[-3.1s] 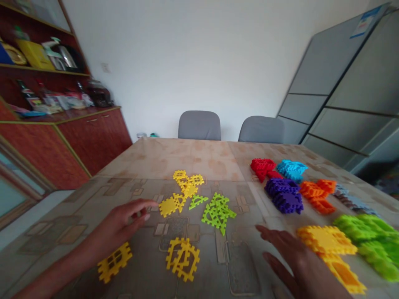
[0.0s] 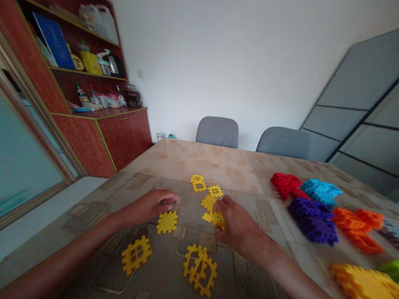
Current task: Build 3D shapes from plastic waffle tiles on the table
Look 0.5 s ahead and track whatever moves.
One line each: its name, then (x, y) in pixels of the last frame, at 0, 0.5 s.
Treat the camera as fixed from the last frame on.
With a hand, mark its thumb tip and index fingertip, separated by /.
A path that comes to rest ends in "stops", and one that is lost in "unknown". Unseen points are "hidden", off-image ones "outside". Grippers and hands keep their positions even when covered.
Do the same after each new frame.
yellow triangle tile: (214, 218) (234, 274)
left hand: (174, 206)/(179, 203) (164, 216)/(173, 204)
right hand: (220, 229)/(214, 216) (242, 288)/(227, 264)

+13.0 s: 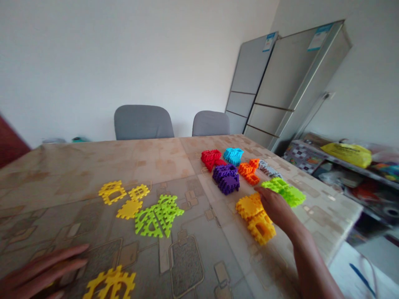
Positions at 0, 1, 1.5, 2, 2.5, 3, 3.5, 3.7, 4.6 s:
green triangle tile: (145, 223) (145, 223) (145, 223) (145, 223) (145, 223) (151, 230) (140, 245) (141, 246) (153, 259)
green triangle tile: (165, 222) (165, 222) (165, 222) (165, 222) (165, 222) (174, 230) (178, 242) (178, 241) (184, 243)
right hand: (263, 194)/(253, 191) (276, 221)/(263, 220) (273, 222)/(264, 222) (273, 218)/(267, 213) (181, 236)/(169, 215) (178, 244)/(175, 225) (187, 229)/(178, 227) (183, 247)/(178, 226) (188, 252)/(187, 244)

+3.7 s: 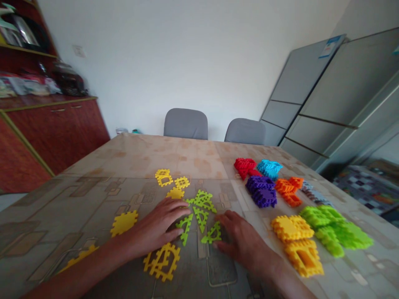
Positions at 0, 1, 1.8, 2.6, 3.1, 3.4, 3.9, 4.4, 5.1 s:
green triangle tile: (185, 227) (194, 242) (195, 247) hidden hidden hidden hidden hidden hidden
green triangle tile: (213, 235) (219, 238) (194, 240) (194, 241) (194, 241) hidden hidden hidden hidden
green triangle tile: (201, 218) (201, 218) (200, 217) (215, 218) (208, 233) (197, 243) stops
green triangle tile: hidden (186, 204) (186, 204) (186, 204) (185, 206) (183, 207) (183, 207) (184, 208) (179, 217)
green triangle tile: (205, 202) (205, 202) (205, 202) (205, 202) (205, 202) (205, 202) (205, 202) (203, 203) (214, 213)
left hand: (178, 228)/(193, 214) (184, 234)/(197, 226) (188, 254)/(201, 233) (184, 232)/(192, 232) (176, 218)/(185, 215) (174, 216)/(182, 214) (174, 216)/(181, 214) (176, 223)/(191, 204) (174, 232)/(188, 214)
right hand: (217, 241)/(213, 221) (222, 248)/(221, 241) (213, 224)/(206, 221) (225, 226)/(217, 218) (223, 230)/(210, 223) (210, 236)/(197, 234) (206, 222)/(192, 226) (208, 209)/(200, 199) (219, 223)/(218, 218)

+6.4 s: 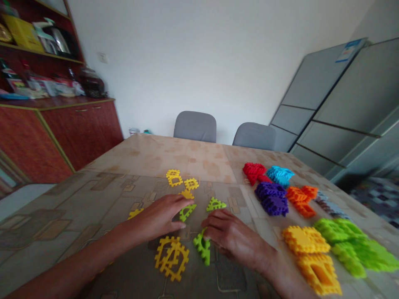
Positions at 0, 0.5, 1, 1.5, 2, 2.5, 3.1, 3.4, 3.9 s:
green triangle tile: (186, 213) (203, 221) (206, 243) stops
green triangle tile: (216, 204) (216, 204) (216, 204) (221, 210) (207, 229) (202, 233) (215, 244) stops
left hand: (180, 224)/(194, 203) (194, 238)/(208, 209) (206, 267)/(216, 224) (195, 242)/(206, 214) (184, 207)/(192, 194) (194, 249)/(204, 231) (192, 256)/(201, 235) (195, 257)/(206, 235) (200, 278)/(207, 216)
right hand: (211, 239)/(206, 244) (228, 209)/(224, 213) (230, 211)/(226, 214) (222, 217)/(220, 216) (211, 235)/(210, 233) (210, 238)/(205, 238) (233, 231)/(209, 223) (224, 248)/(209, 232) (223, 285)/(211, 230)

